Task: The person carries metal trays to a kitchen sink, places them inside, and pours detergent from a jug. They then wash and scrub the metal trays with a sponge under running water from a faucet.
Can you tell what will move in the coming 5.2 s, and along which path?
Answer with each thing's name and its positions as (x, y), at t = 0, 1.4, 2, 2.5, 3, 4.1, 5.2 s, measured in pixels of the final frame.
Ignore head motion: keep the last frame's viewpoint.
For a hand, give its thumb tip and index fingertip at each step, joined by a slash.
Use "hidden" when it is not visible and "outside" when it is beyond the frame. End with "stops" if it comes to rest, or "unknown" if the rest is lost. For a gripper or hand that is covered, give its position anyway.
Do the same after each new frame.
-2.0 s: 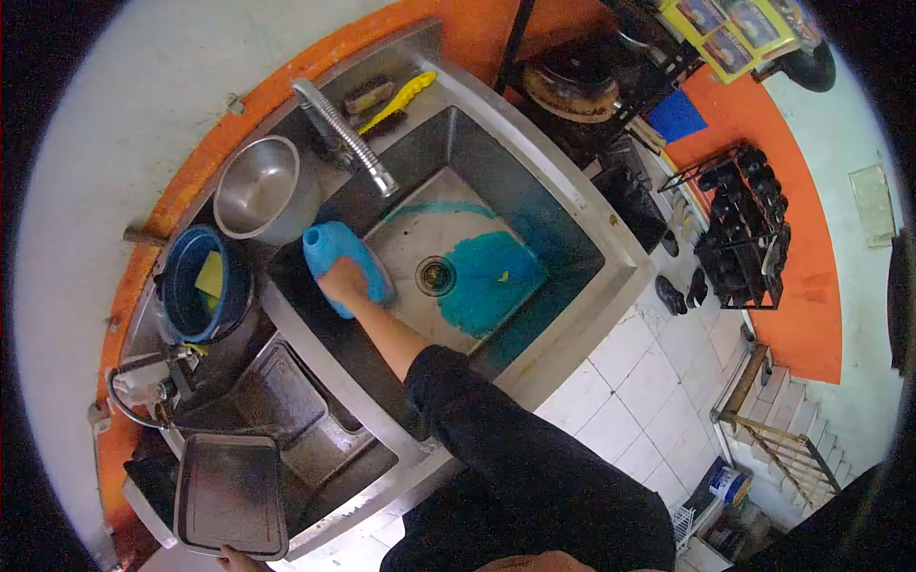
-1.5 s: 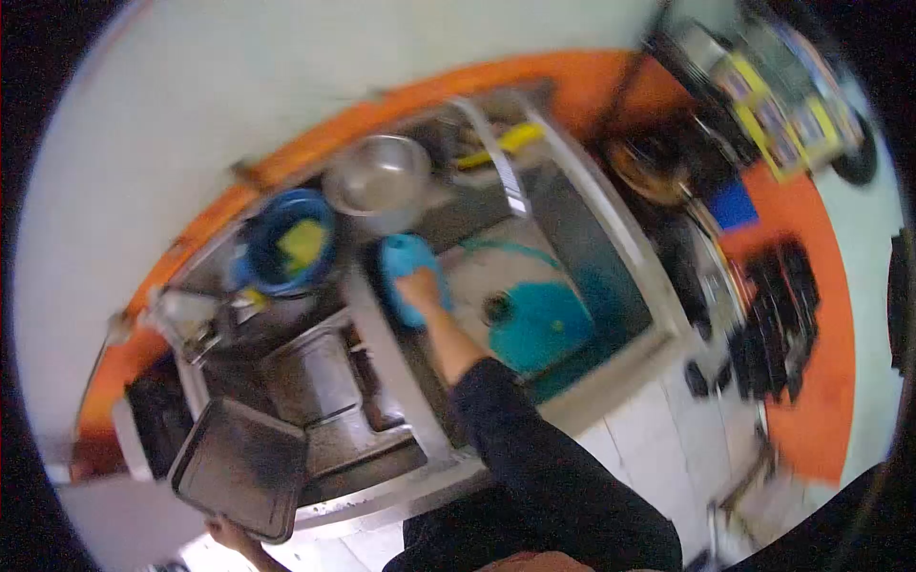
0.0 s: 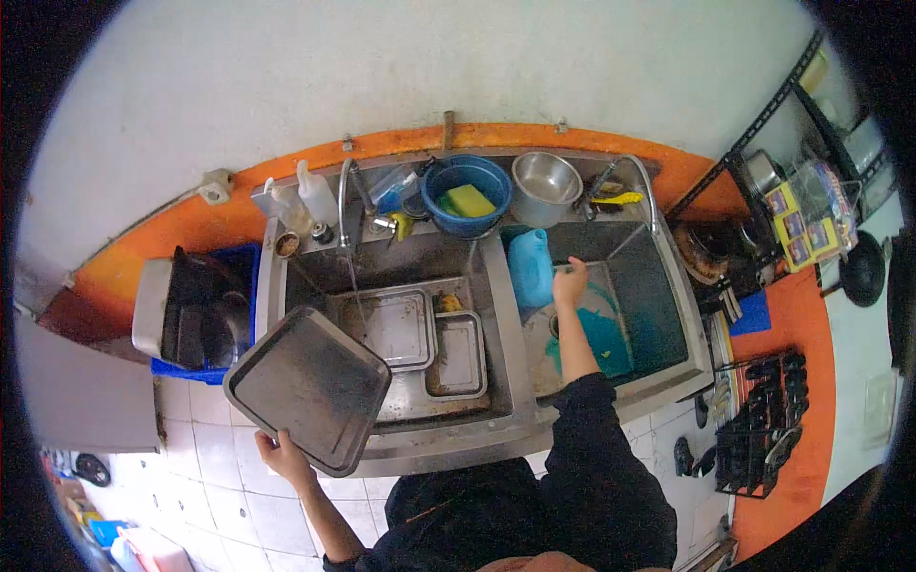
dark shallow metal tray: (308, 389) (292, 386) (283, 402) (281, 406) (280, 413) (308, 394) (316, 389)
flexible chrome faucet spout: (343, 200) (373, 175) (376, 171) (382, 170) (382, 170) (374, 174) (351, 186)
left hand: (283, 431)/(278, 430) (275, 421)/(269, 420) (268, 437)/(262, 433) (268, 439)/(262, 437) (268, 445)/(260, 442) (276, 433)/(270, 432) (288, 406)/(279, 399)
right hand: (560, 268)/(572, 258) (403, 199)/(399, 193) (402, 192)/(403, 188) (406, 190)/(407, 188) (407, 186)/(409, 187) (407, 187)/(407, 188) (353, 230)/(357, 229)

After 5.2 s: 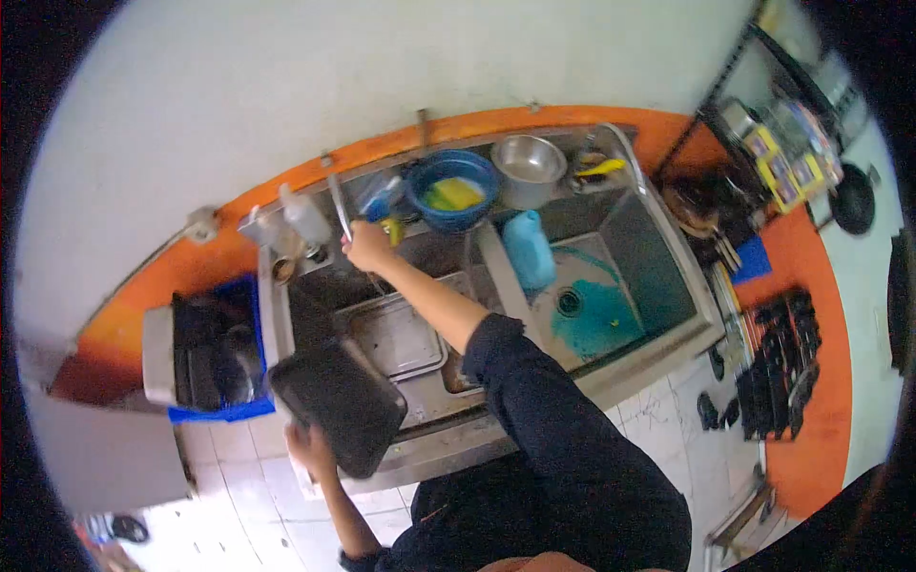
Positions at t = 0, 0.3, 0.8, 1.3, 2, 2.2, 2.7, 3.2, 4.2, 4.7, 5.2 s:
dark shallow metal tray: (339, 406) (382, 357) (397, 318) (355, 385) (336, 407) (336, 414) (330, 417) (324, 419) (419, 296) (411, 312) (406, 331)
yellow-green sponge: (458, 192) (458, 192) (458, 192) (458, 192) (458, 192) (458, 192) (458, 192) (458, 192) (458, 192) (458, 192) (438, 201)
flexible chrome faucet spout: (338, 200) (333, 207) (364, 184) (368, 166) (362, 167) (363, 166) (360, 166) (366, 168) (333, 209) (343, 222) (340, 212)
left hand: (314, 428)/(304, 422) (371, 332)/(366, 318) (375, 319)/(363, 305) (340, 408)/(332, 408) (323, 430)/(316, 429) (322, 436)/(316, 436) (317, 441)/(310, 439) (313, 447)/(308, 448) (384, 297)/(380, 278) (374, 305)/(360, 299) (374, 346)/(364, 331)
right hand: (347, 243)/(351, 241) (321, 251)/(327, 242) (400, 193)/(402, 189) (402, 188)/(408, 169) (404, 189)/(407, 173) (404, 189)/(406, 172) (402, 188)/(406, 173) (403, 181)/(405, 170) (327, 259)/(335, 258) (361, 261)/(374, 274) (441, 193)/(437, 188)

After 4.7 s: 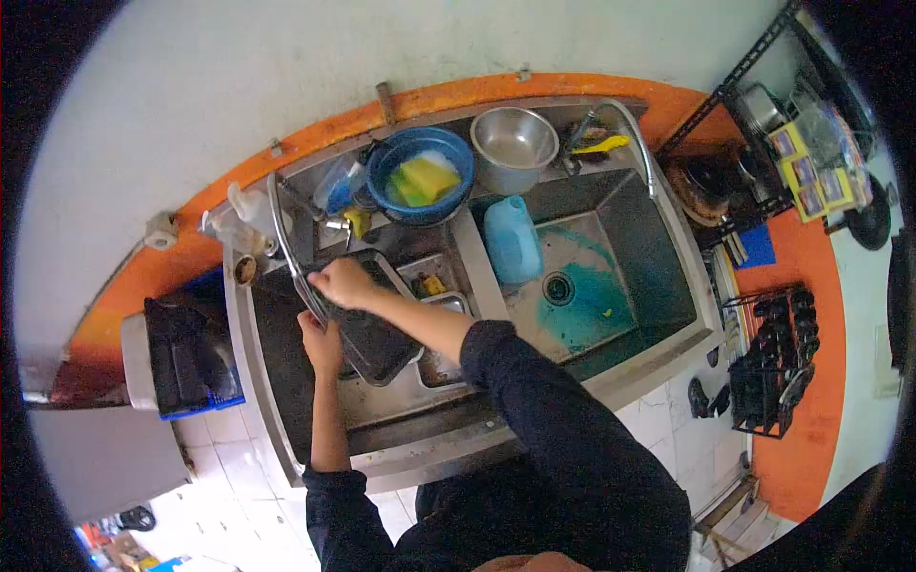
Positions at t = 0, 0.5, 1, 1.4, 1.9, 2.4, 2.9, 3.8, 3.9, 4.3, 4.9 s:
dark shallow metal tray: (372, 326) (349, 336) (248, 418) (193, 463) (147, 474) (163, 469) (169, 463) (170, 475) (168, 484) (159, 502) (220, 433)
yellow-green sponge: (428, 179) (408, 186) (344, 317) (260, 358) (226, 366) (260, 355) (311, 327) (328, 349) (334, 333) (372, 336) (424, 340)
left hand: (331, 321)/(316, 313) (332, 368)/(321, 351) (308, 442)/(295, 429) (281, 469)/(275, 458) (263, 458)/(257, 444) (267, 433)/(258, 410) (233, 449)/(226, 428) (273, 438)/(263, 415) (276, 442)/(266, 418) (307, 424)/(300, 392) (268, 371)/(280, 363)
right hand: (310, 277)/(327, 287) (409, 179)/(406, 171) (354, 321)/(336, 313) (258, 373)/(257, 351) (230, 375)/(218, 356) (258, 367)/(254, 344) (297, 336)/(311, 324) (325, 372)/(322, 351) (328, 361)/(331, 342) (294, 390)/(299, 386) (407, 351)/(423, 347)

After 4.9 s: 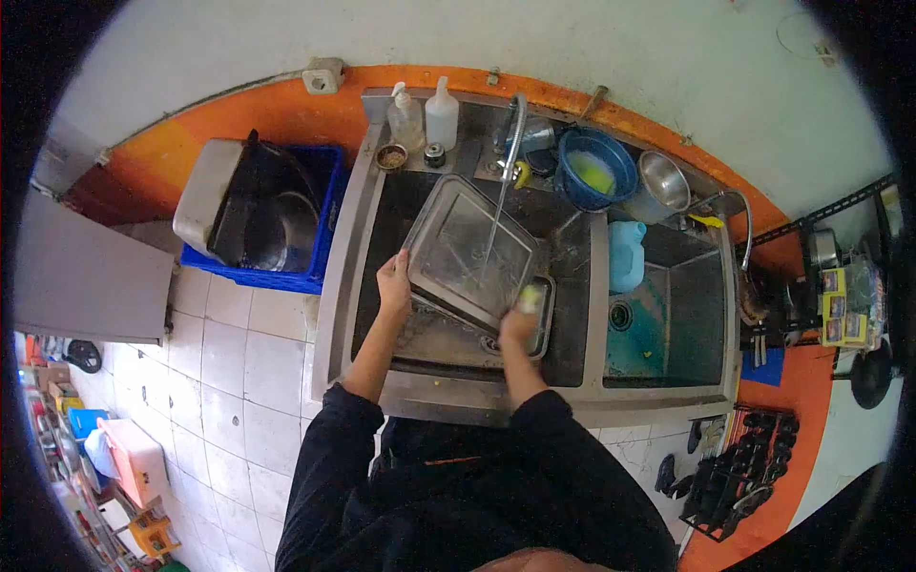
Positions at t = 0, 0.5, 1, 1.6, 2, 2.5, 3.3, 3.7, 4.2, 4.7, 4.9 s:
dark shallow metal tray: (469, 253) (536, 213) (527, 206) (500, 218) (541, 258) stops
deep steel tray: (538, 323) (538, 323) (538, 323) (514, 319) (545, 280) (476, 281) (445, 289) (455, 284) (455, 279) (449, 271) (449, 273)
yellow-green sponge: (530, 299) (498, 235) (522, 268) (528, 268) (543, 270) (545, 316) (425, 272) (418, 251) (406, 276) (448, 247) (444, 250)
left hand: (403, 251)/(411, 251) (436, 277)/(432, 278) (440, 305)/(452, 286) (458, 316)/(457, 312) (493, 311)/(489, 313) (429, 297)/(430, 292) (412, 332)/(398, 290) (412, 324)/(409, 288) (410, 318)/(407, 286) (406, 313)/(401, 277) (408, 314)/(402, 280)
right hand: (516, 300)/(527, 304) (491, 224)/(491, 225) (510, 279)/(516, 277) (535, 270)/(541, 268) (548, 286)/(556, 284) (539, 305)/(541, 301) (429, 284)/(435, 272) (419, 268)/(418, 254) (420, 287)/(415, 273) (456, 265)/(454, 255) (450, 266)/(448, 257)

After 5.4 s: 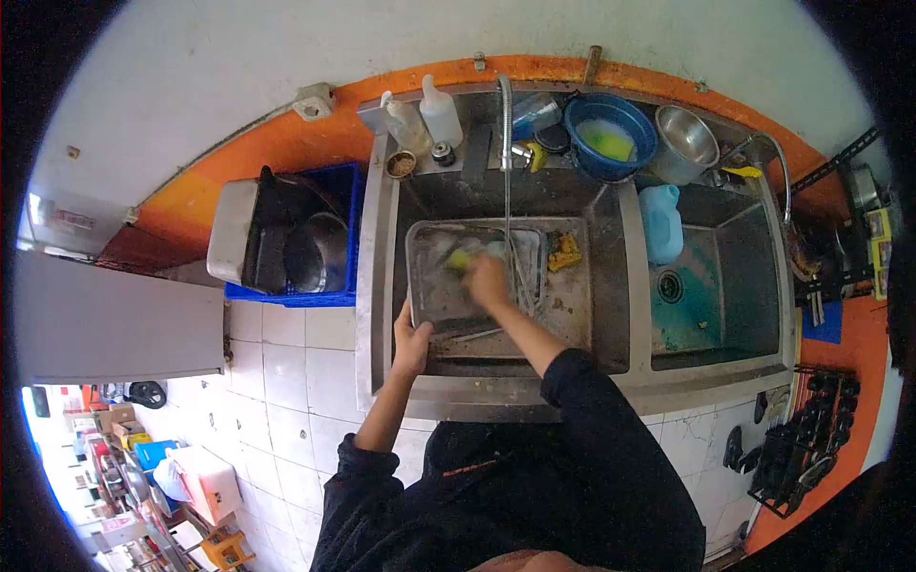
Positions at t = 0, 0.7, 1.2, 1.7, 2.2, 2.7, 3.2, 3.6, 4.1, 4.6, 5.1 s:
deep steel tray: (465, 277) (487, 305) (557, 301) (528, 278) (478, 330) (514, 308) (488, 309) (480, 306) (477, 296) (474, 293) (466, 279)
yellow-green sponge: (461, 260) (581, 263) (625, 281) (605, 278) (513, 260) (490, 269) (453, 271) (442, 281) (440, 278) (467, 240) (439, 290)
left hand: (429, 325)/(420, 287) (439, 338)/(437, 316) (507, 328)/(506, 320) (473, 286)/(470, 287) (450, 299)/(448, 296) (491, 322)/(475, 294) (473, 338)/(457, 305) (460, 332)/(442, 298) (455, 326)/(441, 288) (453, 324)/(440, 286) (443, 298)/(432, 264)
right hand: (462, 272)/(459, 262) (580, 260)/(586, 255) (604, 300)/(613, 285) (585, 288)/(591, 280) (507, 281)/(508, 272) (494, 281)/(499, 276) (461, 275)/(459, 268) (449, 294)/(448, 287) (452, 278)/(446, 270) (476, 250)/(471, 242) (444, 288)/(441, 272)

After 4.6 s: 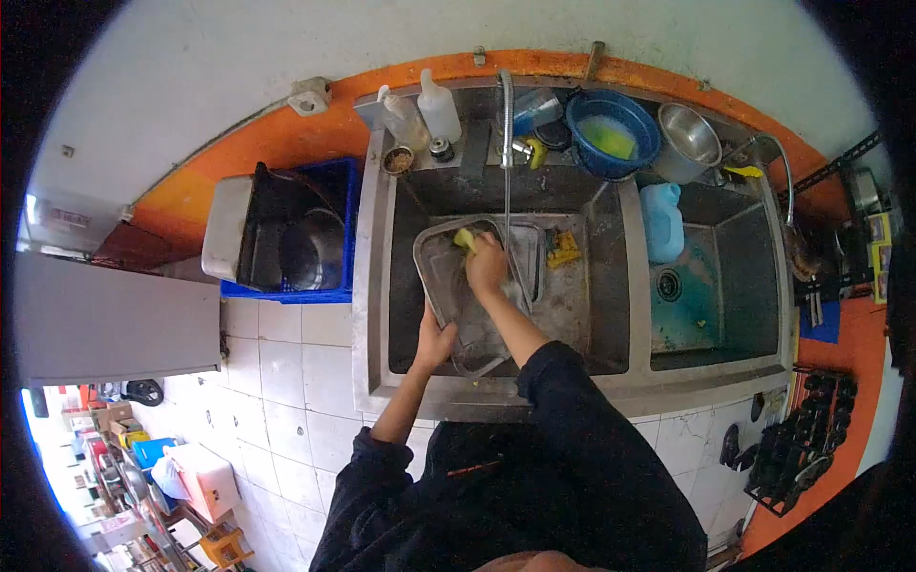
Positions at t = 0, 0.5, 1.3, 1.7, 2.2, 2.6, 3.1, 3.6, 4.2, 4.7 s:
deep steel tray: (472, 293) (465, 278) (488, 279) (497, 268) (511, 288) (472, 283) (420, 273) (539, 264) (549, 274) (496, 274)
yellow-green sponge: (465, 239) (437, 290) (438, 241) (506, 299) (505, 327) (493, 310) (509, 283) (603, 283) (607, 324) (558, 318)
left hand: (451, 325)/(438, 286) (441, 299)/(430, 263) (467, 314)/(460, 291) (471, 289)/(481, 289) (483, 296)/(490, 299) (426, 321)/(429, 317) (385, 322)/(374, 292) (485, 292)/(475, 280) (482, 286)/(474, 269) (494, 305)/(504, 287)
right hand: (475, 249)/(470, 240) (442, 289)/(440, 272) (429, 256)/(431, 244) (513, 315)/(510, 297) (516, 346)/(518, 334) (481, 325)/(476, 311) (497, 286)/(515, 277) (583, 291)/(594, 274) (593, 319)/(597, 301) (544, 314)/(548, 295)

